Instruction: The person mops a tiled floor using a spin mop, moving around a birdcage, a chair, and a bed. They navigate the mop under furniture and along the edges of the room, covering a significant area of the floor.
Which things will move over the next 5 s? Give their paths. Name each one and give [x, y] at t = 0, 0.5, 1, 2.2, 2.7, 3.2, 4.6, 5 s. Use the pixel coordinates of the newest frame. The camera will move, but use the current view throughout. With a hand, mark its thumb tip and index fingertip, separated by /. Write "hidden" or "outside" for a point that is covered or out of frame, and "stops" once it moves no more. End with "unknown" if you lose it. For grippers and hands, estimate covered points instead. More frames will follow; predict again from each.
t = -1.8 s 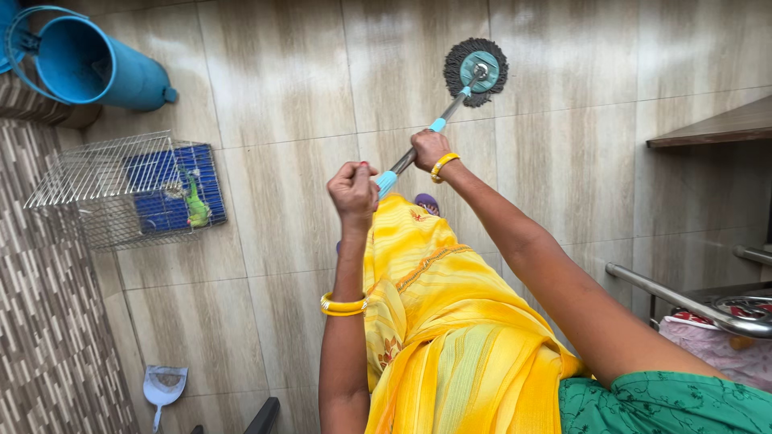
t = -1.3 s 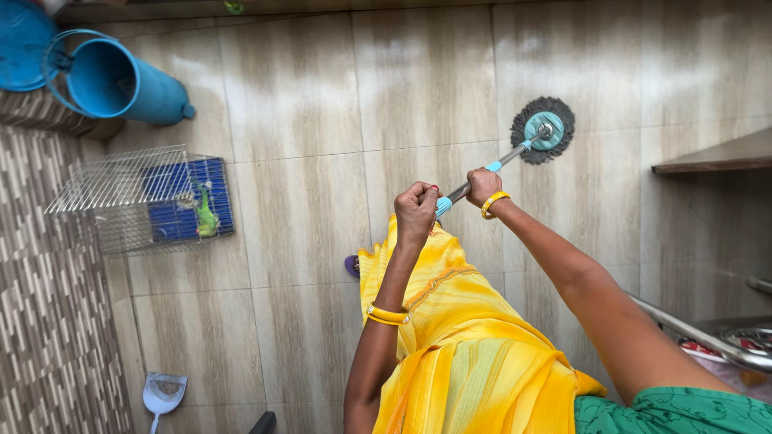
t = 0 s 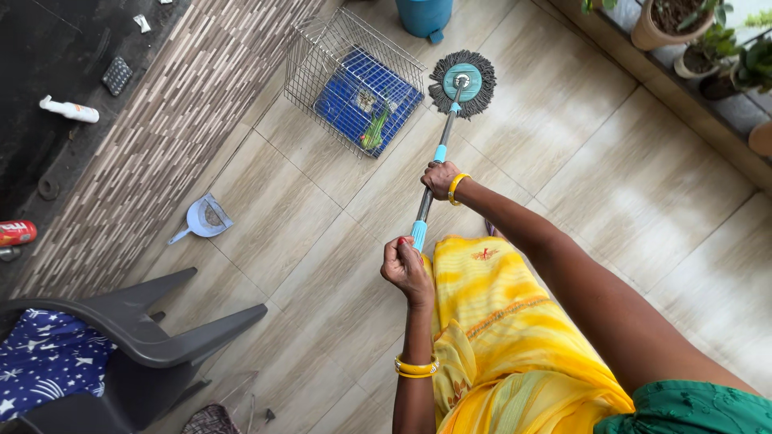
spin mop with turquoise and steel handle: [462, 83] outside [694, 64] [501, 115] [487, 65] [475, 59] [450, 46] [457, 61]
blue pedal bin: [425, 14] [425, 14] [425, 14] [425, 14] [425, 14] [425, 14] outside [519, 12]
left hand: [404, 241]/[412, 241] [444, 132]/[452, 138] [559, 85]/[560, 101] [392, 205]/[403, 208] [426, 65]/[406, 62] [423, 44]/[413, 40] [403, 29]/[405, 38] [416, 53]/[418, 54]
right hand: [434, 189]/[434, 187] [469, 117]/[467, 112] [568, 132]/[569, 130] [430, 186]/[430, 181] [418, 90]/[422, 82] [479, 61]/[486, 58] [503, 43]/[504, 41] [495, 62]/[494, 58]

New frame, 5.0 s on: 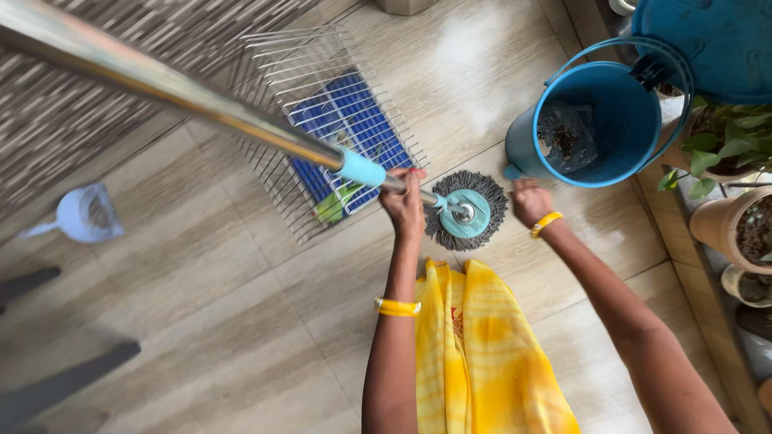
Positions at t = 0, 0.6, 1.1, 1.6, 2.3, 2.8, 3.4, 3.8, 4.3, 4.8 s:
spin mop with turquoise and steel handle: [464, 212] [441, 290] [406, 373] [392, 353] [336, 427] outside outside outside outside outside
left hand: [412, 173]/[414, 175] [433, 351]/[360, 285] outside outside outside outside outside outside outside outside
right hand: [516, 193]/[517, 186] [425, 287]/[414, 258] [368, 336]/[378, 323] [330, 373]/[336, 358] [266, 394]/[275, 354] [202, 427]/[202, 420] outside outside outside outside

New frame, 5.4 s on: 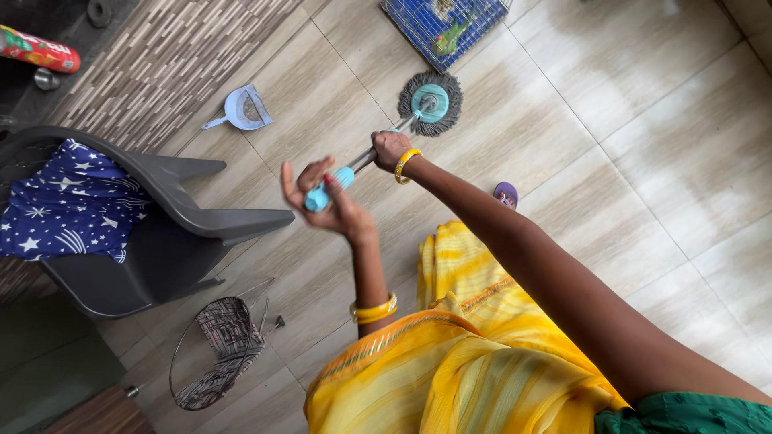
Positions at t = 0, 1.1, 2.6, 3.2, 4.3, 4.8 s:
spin mop with turquoise and steel handle: [429, 104] [434, 53] [465, 61] [462, 45] [448, 102] [518, 27]
wire birdcage with blue tray and green parrot: [446, 24] outside [649, 82] [653, 72] stops
left hand: [330, 174]/[287, 167] [389, 26]/[392, 32] [427, 12]/[425, 17] [434, 41]/[438, 34] [307, 224]/[310, 206] [411, 139]/[421, 134]
right hand: [375, 151]/[377, 145] [475, 19]/outside [691, 121]/[716, 114] [439, 21]/outside [381, 187]/[379, 184] [456, 127]/[455, 122]

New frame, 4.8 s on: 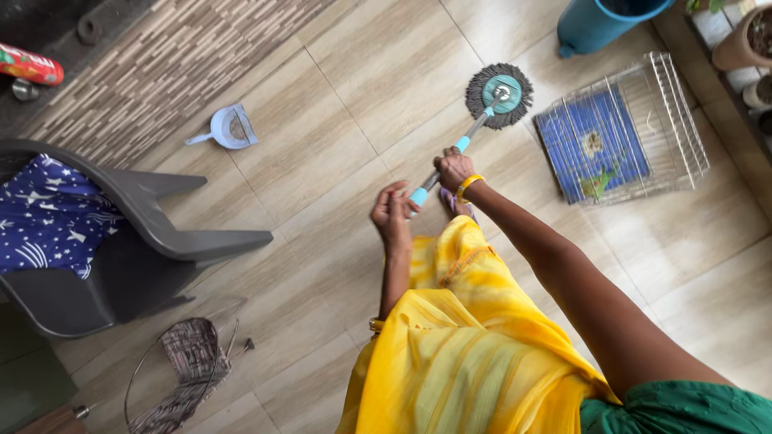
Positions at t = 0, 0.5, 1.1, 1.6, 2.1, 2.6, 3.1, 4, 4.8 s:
spin mop with turquoise and steel handle: [501, 95] outside outside outside [298, 112] [302, 88] outside [456, 2] [322, 211]
left hand: [396, 190]/[405, 185] [477, 46]/[485, 47] [399, 41]/[408, 42] [321, 122]/[331, 119] [303, 253]/[311, 247] [290, 222]/[308, 219] [362, 111]/[377, 118] [397, 129]/[411, 132] [275, 402]/[286, 396]
right hand: [440, 174]/[439, 169] [484, 50]/[482, 43] [418, 48]/[420, 44] [346, 116]/[347, 110] [340, 216]/[339, 212] [332, 187]/[329, 183] [392, 103]/[389, 97] [429, 122]/[428, 116] [334, 306]/[332, 299]

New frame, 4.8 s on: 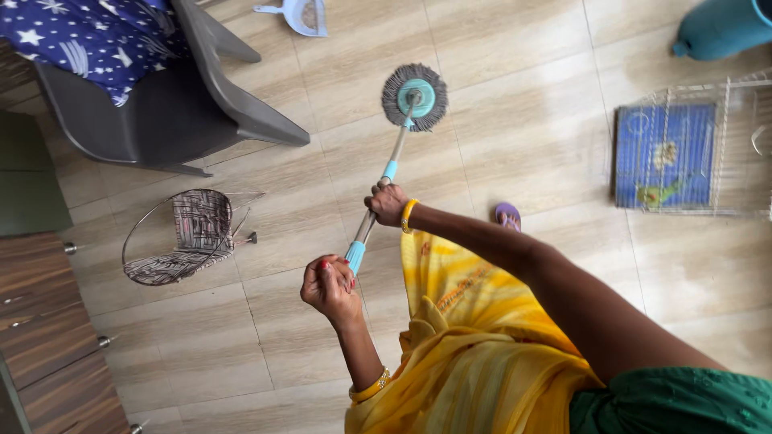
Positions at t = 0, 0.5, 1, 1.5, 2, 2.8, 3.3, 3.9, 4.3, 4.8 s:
spin mop with turquoise and steel handle: [415, 98] [504, 34] [664, 5] [660, 32] [436, 81] [428, 181] [556, 122] [618, 164] [500, 233] [446, 314]
left hand: [325, 258]/[335, 257] [445, 169]/[454, 176] [588, 109]/[595, 125] [574, 133]/[581, 140] [445, 230]/[454, 229] [363, 337]/[371, 342] [503, 232]/[510, 244] [530, 276]/[536, 284] [423, 388]/[433, 396] outside
right hand: [375, 213]/[375, 206] [460, 147]/[460, 141] [576, 111]/[578, 107] [550, 121]/[559, 118] [426, 183]/[431, 175] [397, 264]/[395, 258] [508, 195]/[506, 193] [521, 228]/[524, 224] [438, 299]/[439, 294] [403, 357]/[401, 353]

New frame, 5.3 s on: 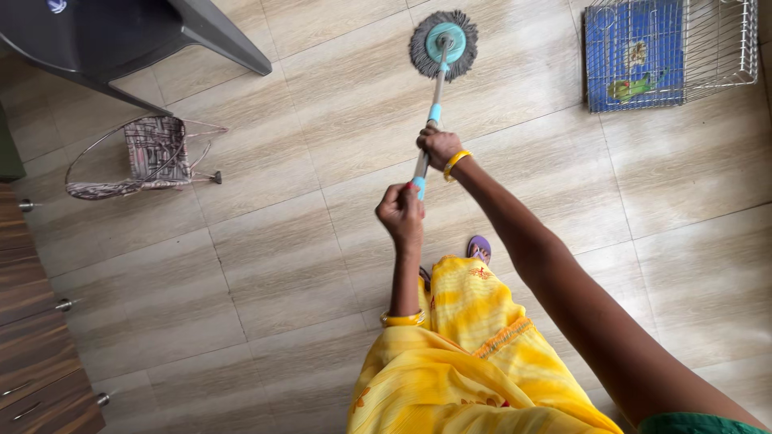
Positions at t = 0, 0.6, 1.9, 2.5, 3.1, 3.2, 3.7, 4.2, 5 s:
spin mop with turquoise and steel handle: [444, 45] [588, 49] [692, 283] [638, 136] [443, 131] [420, 173] [439, 375] [379, 269] [489, 61]
left hand: [410, 186]/[416, 191] [494, 164]/[497, 175] [607, 273]/[597, 284] [528, 185]/[534, 202] [469, 303]/[478, 295] [478, 344]/[484, 335] outside [485, 393]/[496, 387] [509, 187]/[522, 194]
right hand: [426, 152]/[425, 148] [497, 149]/[499, 144] [576, 266]/[579, 264] [510, 183]/[511, 181] [440, 237]/[440, 231] [439, 266]/[442, 259] [486, 418]/[482, 414] [445, 298]/[440, 297] [490, 156]/[492, 150]

